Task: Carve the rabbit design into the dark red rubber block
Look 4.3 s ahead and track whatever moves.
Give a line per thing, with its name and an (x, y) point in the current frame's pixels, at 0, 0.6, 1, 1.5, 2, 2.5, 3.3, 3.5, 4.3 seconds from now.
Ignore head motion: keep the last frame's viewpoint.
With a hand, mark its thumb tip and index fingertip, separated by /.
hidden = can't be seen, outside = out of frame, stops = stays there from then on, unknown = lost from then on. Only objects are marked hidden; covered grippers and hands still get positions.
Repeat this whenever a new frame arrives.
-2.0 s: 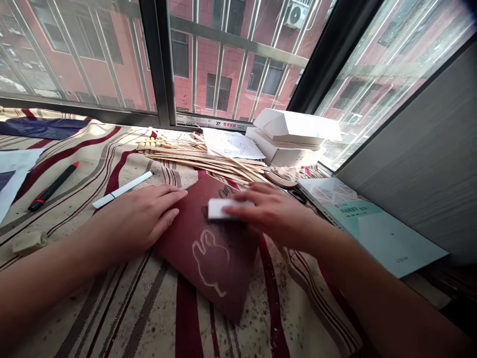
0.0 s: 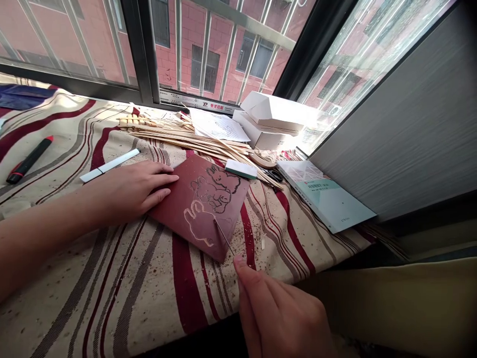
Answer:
thin black-handled carving tool: (236, 259) (242, 238) (245, 214) (238, 226) (226, 233) (232, 222) (215, 232) (213, 226) (214, 243)
right hand: (247, 282)/(231, 260) (254, 254)/(241, 247) (253, 223)/(245, 223) (247, 234)/(239, 233) (235, 244)/(225, 240) (235, 229)/(227, 227) (226, 237)/(217, 237) (222, 237)/(214, 239) (222, 250)/(212, 246)

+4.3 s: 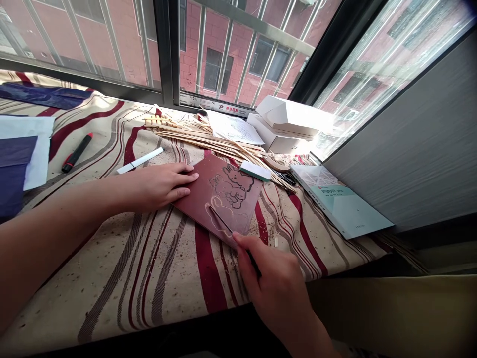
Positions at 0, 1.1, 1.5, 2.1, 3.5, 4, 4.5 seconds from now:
thin black-handled carving tool: (233, 235) (235, 225) (243, 227) (244, 225) (256, 248) (255, 241) (252, 232)
right hand: (241, 242)/(231, 238) (244, 237)/(233, 234) (255, 238)/(243, 233) (253, 233)/(242, 229) (267, 266)/(253, 255) (270, 259)/(255, 250) (266, 248)/(254, 242)

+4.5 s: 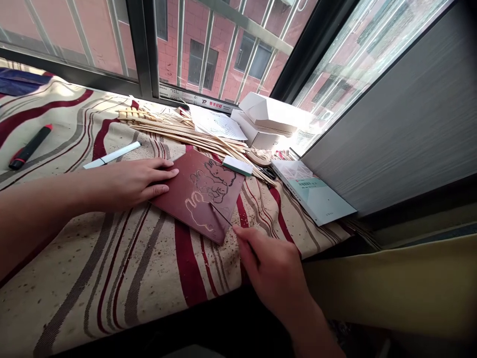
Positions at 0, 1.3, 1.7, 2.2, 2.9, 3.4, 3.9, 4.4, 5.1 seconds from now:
thin black-handled carving tool: (234, 228) (239, 239) (242, 233) (245, 227) (248, 223) (245, 221) (242, 226) (241, 223) (240, 222)
right hand: (247, 243)/(236, 237) (247, 247)/(236, 240) (251, 245)/(241, 240) (252, 235)/(242, 233) (253, 231)/(244, 230) (254, 228)/(246, 229) (252, 234)/(242, 233) (253, 233)/(243, 231) (254, 231)/(245, 231)

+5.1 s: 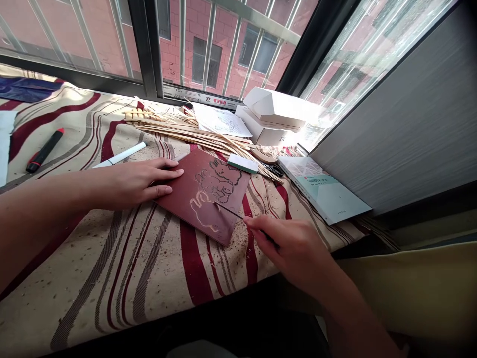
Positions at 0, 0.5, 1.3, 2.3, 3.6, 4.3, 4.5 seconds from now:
thin black-handled carving tool: (245, 220) (254, 220) (251, 214) (255, 222) (257, 234) (252, 229) (255, 229)
right hand: (260, 228)/(250, 229) (261, 226)/(252, 229) (263, 221)/(255, 222) (263, 221)/(252, 214) (265, 235)/(264, 249) (263, 232)/(265, 247) (262, 233)/(261, 244)

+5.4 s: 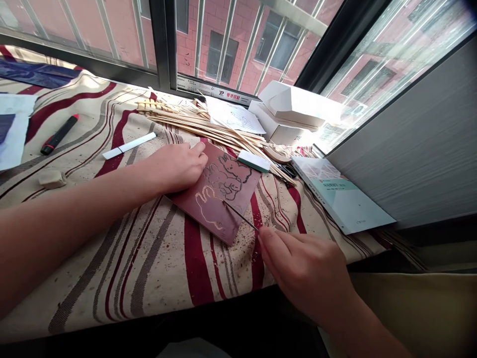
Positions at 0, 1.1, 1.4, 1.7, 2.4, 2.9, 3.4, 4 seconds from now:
thin black-handled carving tool: (259, 231) (267, 213) (265, 215) (264, 224) (246, 235) (249, 235) (257, 228) (253, 216)
right hand: (273, 238)/(266, 246) (274, 212)/(277, 225) (273, 214)/(273, 225) (277, 226)/(278, 243) (269, 255)/(252, 242) (275, 251)/(255, 239) (274, 234)/(264, 240) (274, 219)/(271, 233)

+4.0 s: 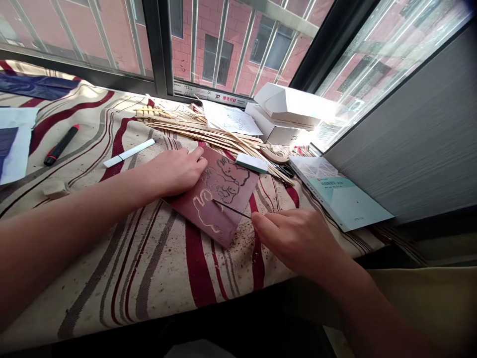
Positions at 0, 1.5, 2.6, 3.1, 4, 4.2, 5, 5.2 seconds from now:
thin black-handled carving tool: (252, 218) (240, 249) (249, 227) (250, 239) (257, 217) (260, 218) (266, 215) (261, 220)
left hand: (193, 166)/(195, 169) (190, 168)/(192, 170) (189, 170)/(207, 163) stops
right hand: (272, 220)/(271, 233) (258, 274)/(246, 259) (278, 264)/(256, 243) (276, 265)/(255, 238) (277, 225)/(270, 233) (276, 222)/(273, 232) (275, 217)/(275, 227) (279, 230)/(274, 240)

